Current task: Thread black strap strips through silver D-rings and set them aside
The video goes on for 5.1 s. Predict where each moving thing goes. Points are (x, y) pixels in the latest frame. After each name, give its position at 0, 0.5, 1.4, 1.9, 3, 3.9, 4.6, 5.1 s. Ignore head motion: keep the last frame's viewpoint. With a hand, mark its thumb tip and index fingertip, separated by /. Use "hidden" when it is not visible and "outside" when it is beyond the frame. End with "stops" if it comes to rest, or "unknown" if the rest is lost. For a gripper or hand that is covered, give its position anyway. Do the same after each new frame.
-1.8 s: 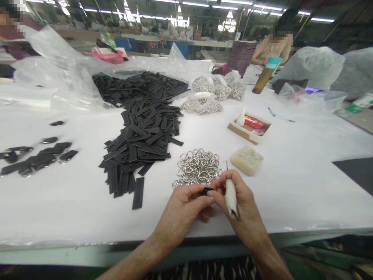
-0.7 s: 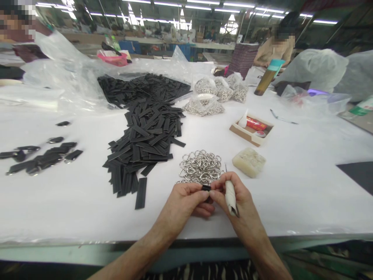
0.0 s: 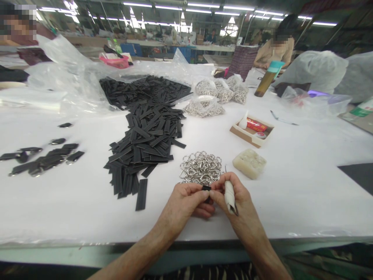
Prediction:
white-handled awl: (230, 194) (235, 202) (307, 187) (295, 177) (282, 196) (295, 186) (289, 197) (288, 201)
folded black strap with D-ring: (206, 189) (207, 194) (220, 189) (220, 190) (219, 192) (217, 199) (215, 197) (195, 189)
left hand: (214, 193)/(214, 199) (212, 194)/(214, 202) (229, 188)/(224, 195) (229, 188)/(226, 196) (225, 193)/(227, 199) (225, 198)/(225, 211) (222, 196)/(222, 207) (199, 189)/(201, 195)
right hand: (212, 191)/(220, 188) (216, 191)/(222, 191) (282, 169)/(278, 182) (277, 162)/(274, 175) (258, 179)/(256, 196) (272, 173)/(269, 189) (266, 178)/(260, 191) (261, 182)/(254, 188)

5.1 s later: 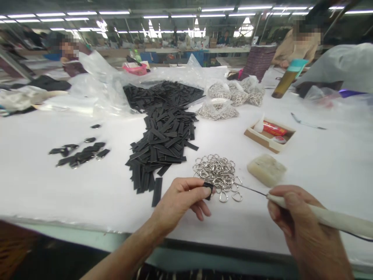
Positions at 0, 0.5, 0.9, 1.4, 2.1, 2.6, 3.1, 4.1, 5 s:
white-handled awl: (312, 212) (296, 209) (274, 215) (243, 211) (252, 208) (250, 207) (244, 217) (245, 221) (237, 229)
folded black strap with D-ring: (208, 190) (134, 180) (78, 173) stops
black strap strip: (157, 191) (157, 191) (157, 192) (163, 188) (219, 202) (222, 208) (223, 206) (221, 201) (216, 189)
silver D-ring: (237, 197) (237, 197) (237, 197) (237, 195) (237, 192) (232, 191) (230, 190) (224, 187) (216, 186)
left hand: (212, 190)/(214, 197) (95, 150)/(84, 138) (158, 188)/(156, 185) (162, 189)/(158, 192) (222, 204)/(220, 203) (227, 208)/(225, 206) (226, 208)/(224, 186) (225, 203)/(222, 183) (222, 192)/(222, 184)
right hand: (280, 189)/(271, 195) (264, 195)/(267, 185) (252, 196)/(254, 196) (243, 200)/(235, 194) (243, 195)/(243, 197) (237, 192)/(238, 196) (239, 202)/(233, 197) (236, 204)/(231, 201) (232, 211)/(221, 212)

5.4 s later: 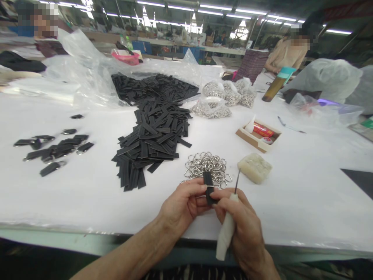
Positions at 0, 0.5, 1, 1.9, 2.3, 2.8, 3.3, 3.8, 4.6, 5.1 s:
white-handled awl: (227, 226) (232, 221) (237, 213) (238, 211) (236, 211) (237, 209) (235, 206) (234, 205) (239, 209) (240, 209)
silver D-ring: (210, 186) (211, 178) hidden hidden hidden hidden hidden hidden hidden hidden
left hand: (210, 188)/(212, 184) (216, 189)/(215, 198) (217, 199)/(223, 200) (214, 198)/(215, 202) (217, 198)/(224, 199) (216, 195)/(218, 199) (215, 194)/(216, 201) (215, 194)/(216, 200) (213, 191)/(213, 195) (217, 196)/(217, 200)
right hand: (221, 206)/(216, 214) (219, 201)/(221, 204) (219, 194)/(225, 193) (217, 194)/(224, 195) (217, 194)/(223, 196) (217, 193)/(222, 196) (215, 192)/(222, 195) (216, 192)/(222, 196) (217, 190)/(224, 193) (218, 191)/(226, 193)

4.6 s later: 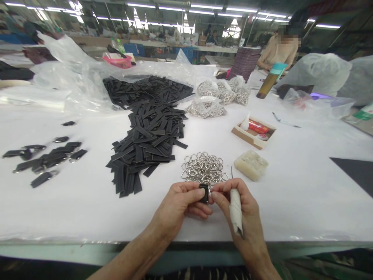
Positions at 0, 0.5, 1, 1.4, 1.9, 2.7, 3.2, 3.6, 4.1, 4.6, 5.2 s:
white-handled awl: (236, 209) (236, 208) (238, 204) (237, 203) (288, 207) (305, 207) (308, 185) (295, 179) (318, 188) (273, 196) (265, 192)
black strap strip: (204, 193) (207, 197) (209, 205) (209, 201) (210, 199) (214, 197) (215, 196) (216, 199) (215, 197) stops
left hand: (209, 192)/(210, 196) (213, 197)/(214, 201) (214, 204)/(216, 213) (214, 200)/(216, 210) (216, 197)/(211, 204) (222, 194)/(217, 200) (223, 194)/(220, 204) (223, 196)/(222, 209) (219, 196)/(221, 207) (217, 195)/(220, 201) (217, 196)/(221, 205)
right hand: (214, 191)/(221, 193) (214, 192)/(222, 194) (213, 199)/(224, 195) (214, 195)/(223, 196) (275, 195)/(252, 179) (276, 180)/(272, 183) (281, 168)/(280, 179) (273, 165)/(273, 175) (283, 169)/(284, 179) (248, 183)/(252, 197) (241, 183)/(245, 198)

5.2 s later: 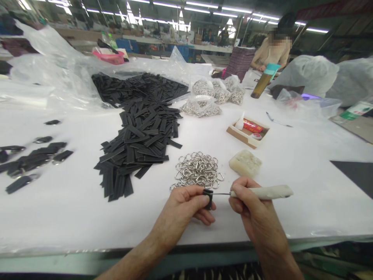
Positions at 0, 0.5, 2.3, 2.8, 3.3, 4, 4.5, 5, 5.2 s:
white-handled awl: (259, 193) (272, 198) (245, 214) (240, 217) (233, 217) (231, 215) (205, 205) (212, 201) (222, 200)
black strap strip: hidden hidden hidden hidden hidden (145, 185) (170, 191) (179, 200) (184, 203)
left hand: (211, 198)/(216, 207) (212, 199)/(214, 212) (120, 180)/(125, 180) (102, 176)/(106, 166) (143, 194)/(143, 176) (142, 181)/(147, 183) (171, 192)/(173, 195) (184, 200)/(188, 199) (188, 202)/(190, 204)
right hand: (235, 184)/(239, 199) (241, 188)/(245, 198) (221, 200)/(222, 194) (218, 200)/(219, 197) (217, 202)/(215, 200) (215, 200)/(215, 199) (209, 192)/(200, 192) (210, 191)/(205, 189) (210, 188)/(210, 188)

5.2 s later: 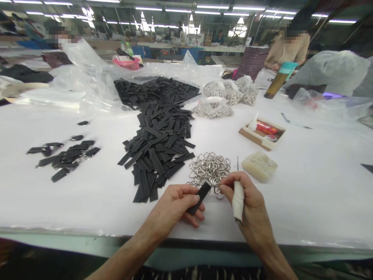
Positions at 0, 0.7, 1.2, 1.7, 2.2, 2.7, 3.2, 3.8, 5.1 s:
white-handled awl: (238, 198) (245, 204) (223, 219) (228, 234) (236, 213) (234, 210) (236, 209) (236, 207) (233, 205)
black strap strip: (199, 198) (207, 199) (208, 190) (208, 200) (210, 192) stops
silver D-ring: (218, 189) (211, 195) (208, 185) (210, 197) hidden hidden hidden hidden hidden
left hand: (203, 197)/(205, 201) (210, 198)/(210, 195) (207, 196)/(204, 182) (211, 191)/(204, 192) (210, 192)/(215, 194) (212, 197)/(214, 199) (211, 196)/(213, 198) (212, 197)/(218, 193) (214, 196)/(217, 199)
right hand: (225, 186)/(225, 187) (229, 190)/(226, 191) (221, 205)/(210, 207) (220, 214)/(212, 219) (216, 199)/(222, 198) (215, 198)/(222, 199) (217, 194)/(224, 194) (218, 195)/(223, 194) (215, 192)/(221, 194)

